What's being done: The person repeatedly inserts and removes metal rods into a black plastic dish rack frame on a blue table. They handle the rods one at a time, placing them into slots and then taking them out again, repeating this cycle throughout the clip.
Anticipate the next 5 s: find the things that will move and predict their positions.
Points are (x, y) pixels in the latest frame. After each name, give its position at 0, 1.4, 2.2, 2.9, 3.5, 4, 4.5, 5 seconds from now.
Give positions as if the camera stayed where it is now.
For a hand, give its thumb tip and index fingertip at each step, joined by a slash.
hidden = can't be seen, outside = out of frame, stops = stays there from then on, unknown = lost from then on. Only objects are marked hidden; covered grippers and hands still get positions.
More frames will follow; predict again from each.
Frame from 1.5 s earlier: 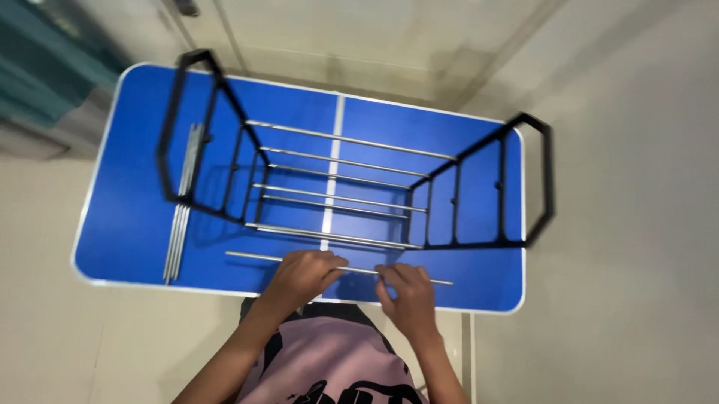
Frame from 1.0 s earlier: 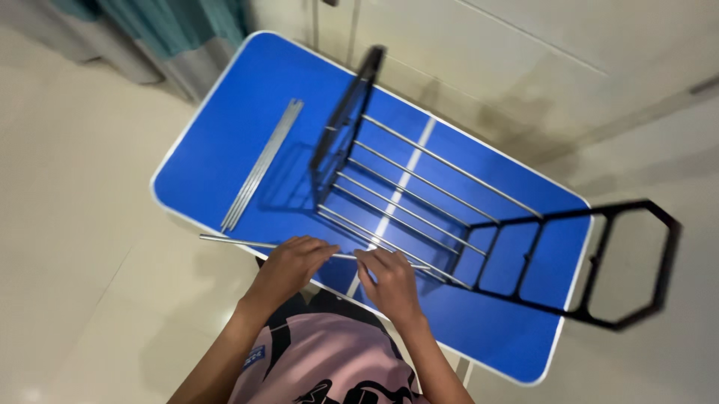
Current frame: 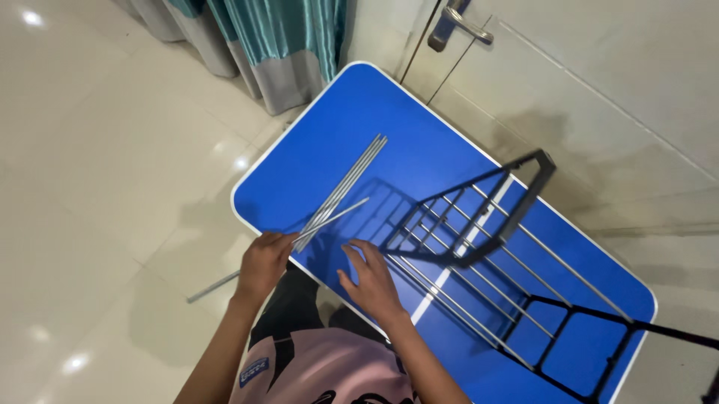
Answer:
silver metal rod: (281, 248) (322, 192) (324, 193) (332, 172) stops
silver metal rod: (554, 255) (554, 255) (554, 255) (554, 255) (554, 255) (554, 255) (532, 224) (534, 224)
left hand: (292, 244)/(296, 234) (326, 187)/(327, 180) (322, 190)/(326, 181) (331, 215)/(335, 198) (399, 205)/(401, 191) (446, 165)/(447, 145) (447, 162)/(451, 150) (449, 160)/(450, 145)
right hand: (340, 272)/(344, 246) (323, 214)/(341, 194) (327, 215)/(347, 195) (334, 234)/(356, 209) (398, 277)/(400, 261) (484, 190)/(495, 179) (458, 165)/(461, 160) (457, 164)/(466, 165)

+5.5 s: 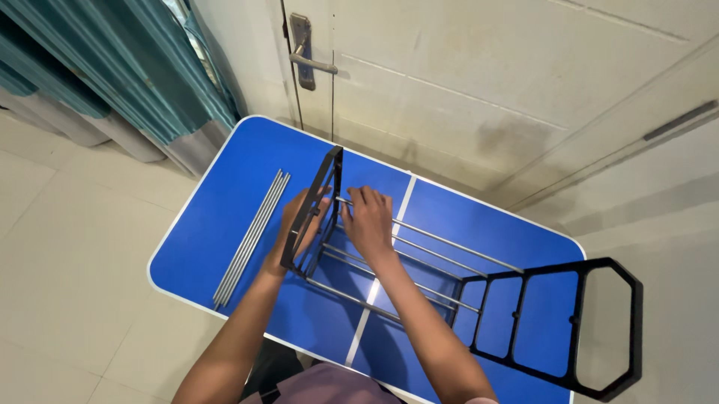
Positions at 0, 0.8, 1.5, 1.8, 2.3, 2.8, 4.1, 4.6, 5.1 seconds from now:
silver metal rod: (430, 236) (424, 233) (424, 233) (424, 233) (424, 233) (424, 233) (416, 246) (401, 271) (405, 286)
left hand: (326, 201)/(327, 189) (289, 270)/(284, 251) (358, 302)/(356, 284) (401, 314)/(403, 291) (465, 330)/(475, 308) (503, 280)/(515, 260) (513, 288)/(504, 280) (481, 328)/(479, 324) (476, 379)/(482, 374)
right hand: (343, 205)/(349, 190) (333, 270)/(341, 246) (371, 305)/(385, 281) (404, 316)/(423, 297) (469, 360)/(480, 355) (563, 339)/(562, 334) (523, 286)/(533, 276) (510, 370)/(504, 365) (480, 375)/(465, 376)

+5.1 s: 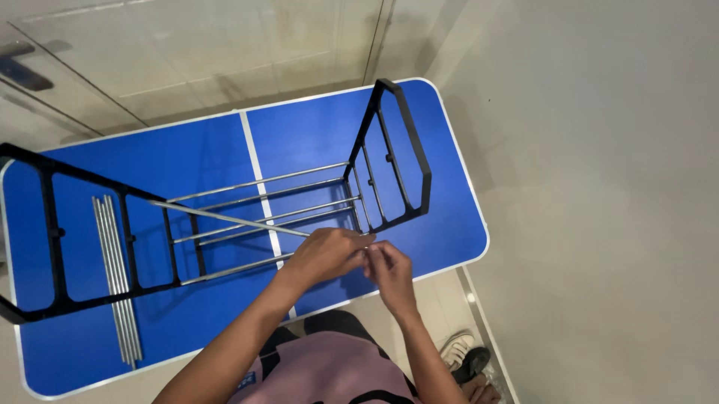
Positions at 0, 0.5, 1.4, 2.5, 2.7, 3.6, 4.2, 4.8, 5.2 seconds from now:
silver metal rod: (261, 226) (301, 254) (242, 308) outside (92, 386) (120, 290) (128, 286) (126, 286) (116, 291)
left hand: (363, 256)/(369, 248) (349, 267)/(350, 258) (251, 308)/(251, 303) (108, 401)/(105, 390) (100, 381)/(97, 369) (123, 291)/(121, 289) (132, 282)/(130, 278) (134, 283)/(128, 277) (132, 295)/(125, 286)
right hand: (373, 248)/(364, 257) (399, 272)/(397, 262) (287, 292)/(282, 284) (143, 360)/(115, 345) (131, 352)/(99, 332) (148, 304)/(134, 279) (141, 295)/(128, 272) (145, 298)/(130, 275) (146, 306)/(128, 279)

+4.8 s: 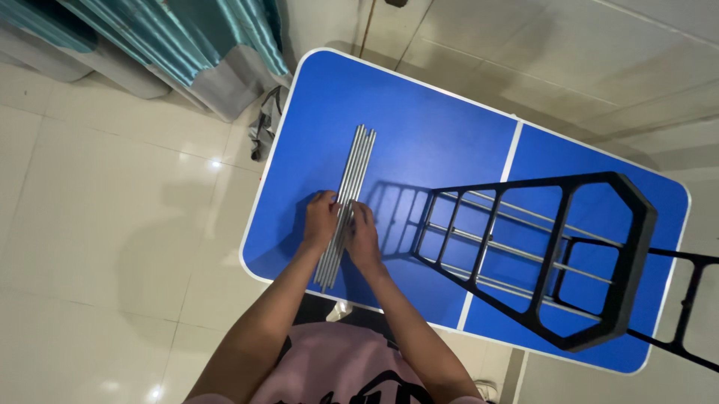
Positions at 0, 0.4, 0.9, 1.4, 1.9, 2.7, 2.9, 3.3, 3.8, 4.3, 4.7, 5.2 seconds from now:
silver metal rod: (522, 301) (522, 301) (522, 301) (522, 301) (522, 301) (512, 302) (512, 300) (509, 299) (508, 299) (504, 290) stops
left hand: (338, 204)/(336, 195) (337, 216)/(335, 204) (351, 245)/(347, 227) (406, 271)/(402, 252) (424, 271)/(422, 255) (428, 268)/(430, 258) (428, 270)/(430, 260) (427, 268)/(428, 258) (427, 266)/(428, 255) (433, 288)/(424, 268) (475, 296)/(473, 279) (533, 307)/(541, 294)
right hand: (348, 227)/(353, 201) (356, 240)/(361, 209) (368, 265)/(376, 236) (414, 294)/(417, 271) (446, 283)/(448, 269) (431, 270)/(434, 266) (432, 270)/(436, 267) (436, 271)/(435, 265) (442, 275)/(436, 260) (461, 284)/(465, 263) (481, 294)/(490, 273) (535, 312)/(547, 292)

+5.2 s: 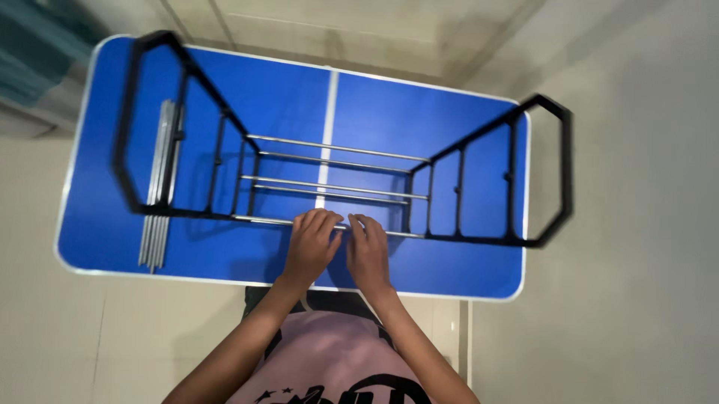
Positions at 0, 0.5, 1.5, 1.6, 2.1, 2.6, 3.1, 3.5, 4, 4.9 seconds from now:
silver metal rod: (330, 227) (326, 231) (324, 229) (323, 229) (325, 232) (327, 225) (364, 243) (350, 253) (312, 258) (185, 279)
left hand: (340, 235)/(341, 219) (396, 250)/(403, 234) (422, 243)/(419, 240) (422, 244)/(416, 242) (420, 253)/(416, 247) (415, 265)/(414, 256) (409, 270)/(404, 266) (389, 271)/(385, 267) (331, 263)/(328, 260) (207, 273)/(204, 264)
right hand: (351, 240)/(350, 217) (409, 265)/(410, 250) (433, 246)/(436, 237) (433, 247)/(436, 238) (430, 248)/(436, 236) (429, 255)/(427, 251) (446, 280)/(444, 280) (408, 272)/(404, 266) (354, 266)/(349, 257) (222, 263)/(214, 261)

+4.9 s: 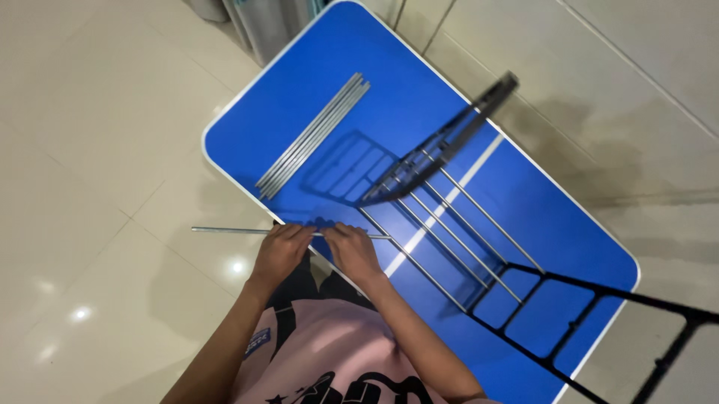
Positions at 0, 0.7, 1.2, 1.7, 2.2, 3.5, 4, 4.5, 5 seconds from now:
silver metal rod: (291, 232) (244, 182) (281, 137) (294, 136) (296, 141) (296, 123) stops
left hand: (310, 238)/(312, 229) (256, 182)/(256, 175) (286, 143)/(283, 137) (298, 139)/(295, 135) (301, 142)/(299, 137) (301, 175)/(303, 158) (351, 174)/(354, 161) (372, 169)/(388, 153) (375, 168)/(378, 160)
right hand: (329, 238)/(323, 232) (307, 191)/(306, 166) (315, 179)/(325, 155) (309, 172)/(329, 150) (308, 167)/(322, 144) (306, 196)/(319, 168) (345, 228)/(346, 223) (396, 178)/(400, 170) (379, 171)/(383, 169)

